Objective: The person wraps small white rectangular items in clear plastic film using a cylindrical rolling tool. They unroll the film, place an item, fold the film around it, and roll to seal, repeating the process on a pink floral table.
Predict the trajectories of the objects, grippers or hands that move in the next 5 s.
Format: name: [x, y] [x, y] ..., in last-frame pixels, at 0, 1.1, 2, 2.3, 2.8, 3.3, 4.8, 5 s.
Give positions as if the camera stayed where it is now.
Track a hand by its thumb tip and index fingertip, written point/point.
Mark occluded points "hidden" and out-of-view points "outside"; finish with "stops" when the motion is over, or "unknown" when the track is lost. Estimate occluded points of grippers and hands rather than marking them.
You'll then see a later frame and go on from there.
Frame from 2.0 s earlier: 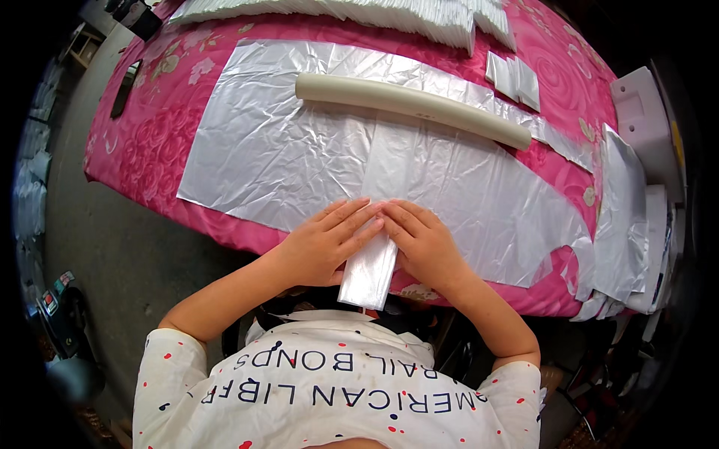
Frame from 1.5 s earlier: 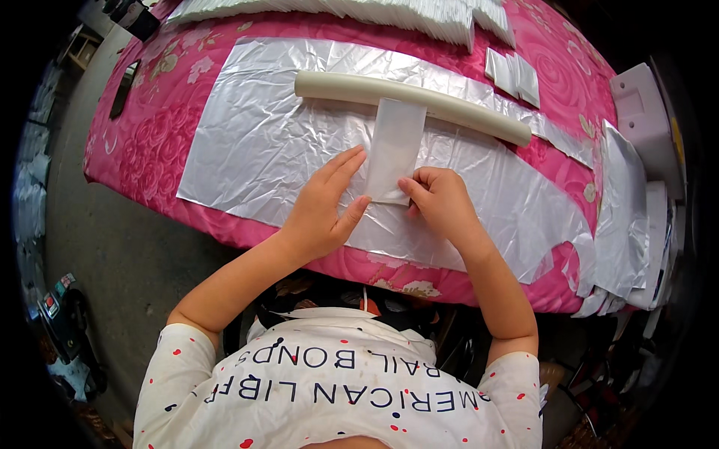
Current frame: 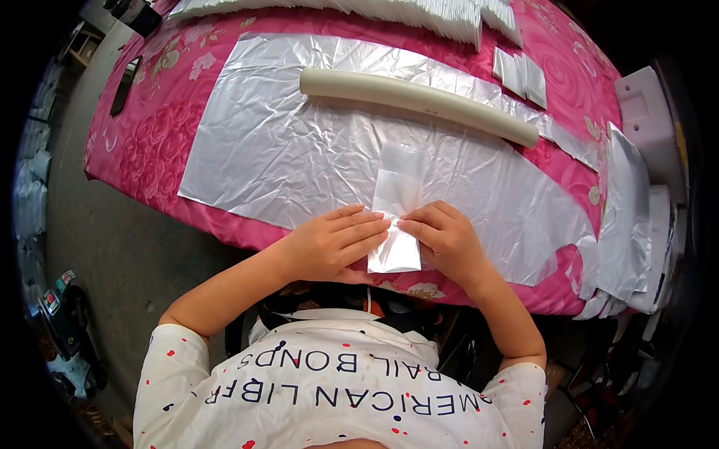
cream plastic tube: [425, 98] [425, 98] [425, 98] [425, 98] [425, 98] [425, 98] [453, 188] [451, 195]
thin white plastic apron: [397, 211] [401, 185] [408, 186] [407, 186] [410, 187] [413, 188] [545, 87] [545, 87]
left hand: [371, 266]/[384, 235] [386, 190]/[365, 143] [420, 238]/[404, 155] [409, 235]/[393, 154] [296, 275]/[309, 274] [319, 280]/[322, 250] [248, 145]/[228, 106] [239, 146]/[220, 107]
right hand: [414, 237]/[405, 223] [417, 193]/[423, 208] [414, 201]/[424, 209] [427, 203]/[438, 187] [284, 262]/[286, 215] [425, 183]/[429, 177] [438, 233]/[473, 185] [428, 235]/[472, 192]

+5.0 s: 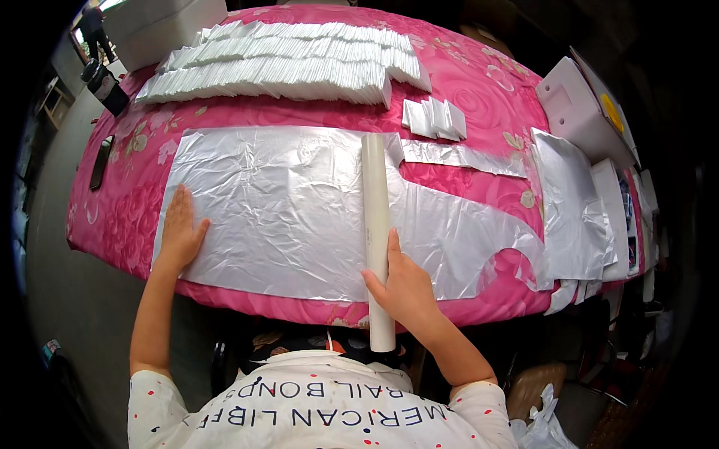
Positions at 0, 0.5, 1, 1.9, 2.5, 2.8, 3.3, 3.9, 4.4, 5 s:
cream plastic tube: [377, 238] [355, 241] [375, 240] [375, 240] [362, 245] stops
thin white plastic apron: [331, 213] [331, 213] [331, 213] [344, 231] [276, 216] [278, 219] [281, 214] [285, 213] [286, 214] [269, 210]
left hand: [204, 222]/[185, 189] [186, 221]/[170, 191] [185, 220]/[172, 190] [338, 272]/[341, 269] [188, 224]/[189, 196] [316, 253]/[328, 220] [345, 262]/[347, 225] [345, 263]/[347, 226] [345, 264]/[346, 227] [351, 263]/[352, 228]
right hand: [366, 275]/[399, 232] [357, 257]/[382, 232] [509, 246]/[518, 231] [340, 319]/[341, 285] [350, 338]/[360, 332] [355, 341]/[364, 338] [354, 297]/[371, 305] [427, 135]/[415, 133] [462, 98]/[446, 86] [177, 302]/[158, 249]

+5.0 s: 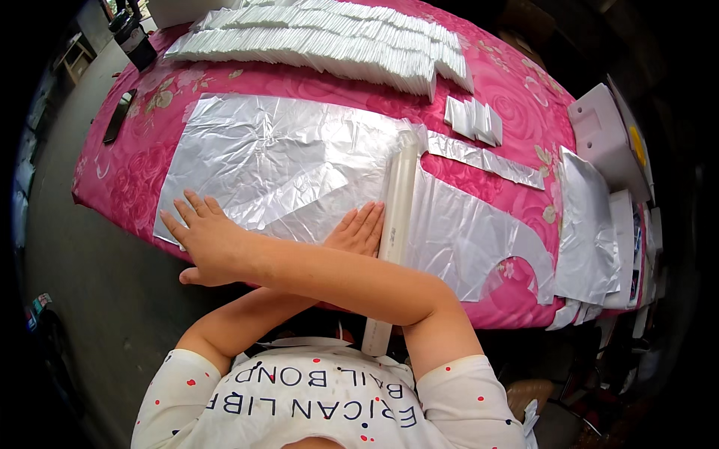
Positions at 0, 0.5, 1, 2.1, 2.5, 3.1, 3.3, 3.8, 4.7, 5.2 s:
cream plastic tube: [395, 236] [394, 239] [263, 215] [227, 185] [280, 176] [303, 193] [296, 195] [333, 187] [310, 262] [310, 264]
thin white plastic apron: [301, 185] [296, 186] [270, 193] [256, 148] [296, 157] [317, 172] [312, 174] [346, 167] [323, 246] [324, 245]
left hand: [375, 250]/[381, 215] [375, 250]/[381, 211] [177, 278]/[169, 244] [217, 312]/[247, 280] [280, 293]/[278, 269] [261, 313]/[307, 299] [234, 313]/[313, 314] [268, 258]/[302, 242] [274, 325]/[272, 290] [267, 332]/[271, 312]
right hand: [186, 270]/[173, 211] [394, 286]/[397, 245] [234, 354]/[206, 302] [196, 172]/[211, 150] [271, 210]/[259, 181] [289, 272]/[280, 244] [290, 296]/[280, 270] [283, 275]/[298, 253] [330, 222]/[338, 197] [386, 174]/[383, 186]

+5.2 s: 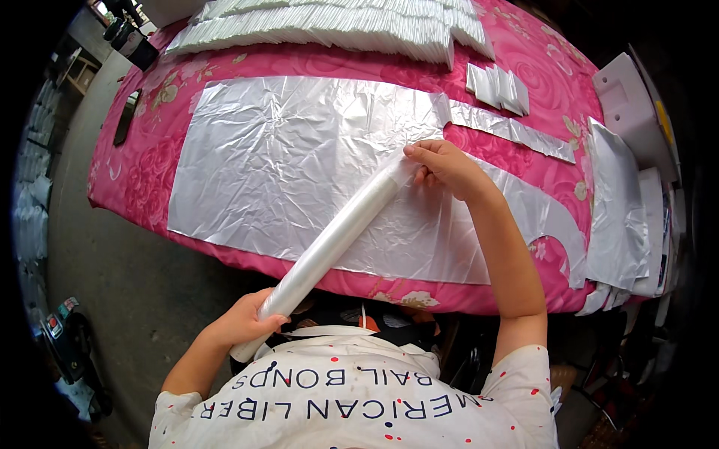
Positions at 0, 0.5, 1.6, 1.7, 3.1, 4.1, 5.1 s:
cream plastic tube: [331, 247] [342, 258] [390, 214] [390, 214] [414, 123] stops
thin white plastic apron: [346, 227] [420, 193] [408, 190] [406, 189] [388, 208] [396, 185] [392, 188]
left hand: [286, 321]/[292, 299] [270, 336]/[280, 319] [370, 321]/[390, 265] [372, 322]/[389, 266] [369, 304]/[399, 287] [369, 221]/[362, 183] [368, 231]/[376, 220]
right hand: [406, 148]/[403, 161] [486, 128]/[486, 135] [459, 115]/[458, 118] [454, 120]/[453, 120] [425, 139]/[413, 112] [402, 211]/[404, 218] [413, 214]/[401, 191]

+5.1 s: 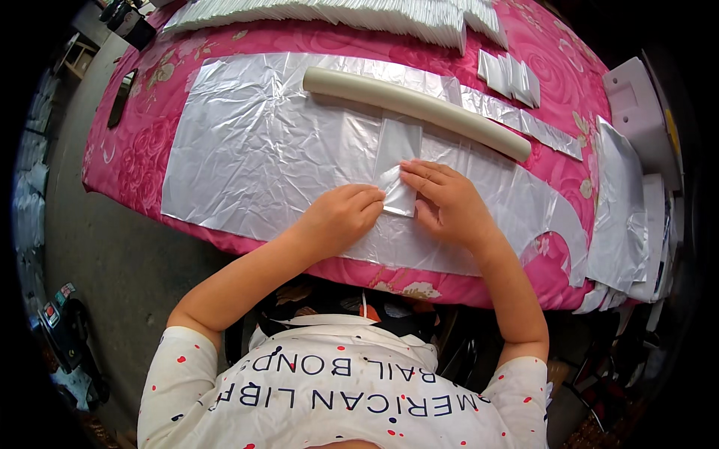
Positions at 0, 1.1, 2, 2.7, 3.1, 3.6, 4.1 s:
thin white plastic apron: [398, 174] [391, 194] [393, 201] [413, 194] [426, 189] [529, 90] [544, 93]
left hand: [370, 218]/[380, 207] [374, 204]/[356, 161] [410, 251]/[391, 171] [296, 288]/[301, 285] [321, 273]/[326, 239] [345, 261]/[357, 226] [356, 259]/[359, 203]
right hand: [419, 202]/[407, 177] [404, 199]/[413, 217] [411, 223]/[423, 221] [278, 294]/[276, 244] [438, 191]/[442, 183] [534, 99]/[546, 94] [440, 261]/[452, 217]

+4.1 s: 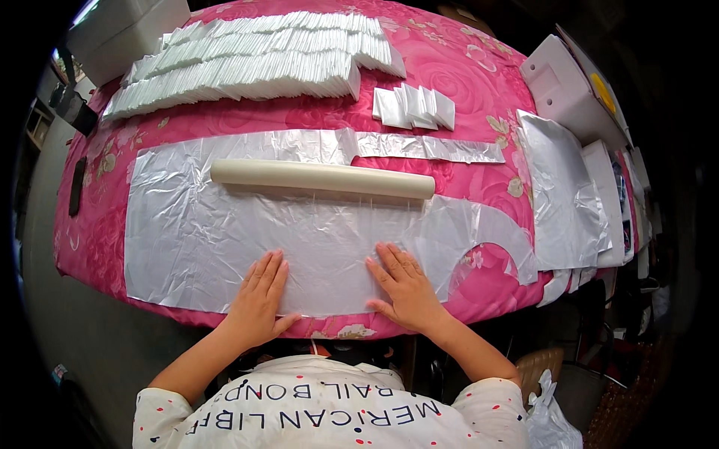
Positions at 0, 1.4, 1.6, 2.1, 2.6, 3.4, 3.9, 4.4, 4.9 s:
cream plastic tube: [322, 177] [331, 184] [337, 249] [345, 251] [368, 258] [368, 258] [351, 257] [353, 260] [347, 264]
thin white plastic apron: [309, 230] [309, 230] [309, 230] [309, 230] [318, 231] [276, 216] [258, 223] [251, 226] [253, 221]
left hand: [294, 314]/[284, 265] [328, 198]/[347, 175] [332, 262]/[356, 256] [338, 274]/[357, 268] [358, 271]/[361, 275] [281, 236]/[291, 241] [171, 221]/[176, 217] [332, 249]/[333, 213] [333, 253]/[334, 214]
right hand: [373, 300]/[373, 259] [518, 245]/[524, 239] [504, 249]/[515, 232] [507, 246]/[512, 242] [366, 310]/[378, 284] [549, 239]/[552, 235] [346, 339]/[366, 335] [346, 343]/[363, 337] [356, 158]/[357, 193]

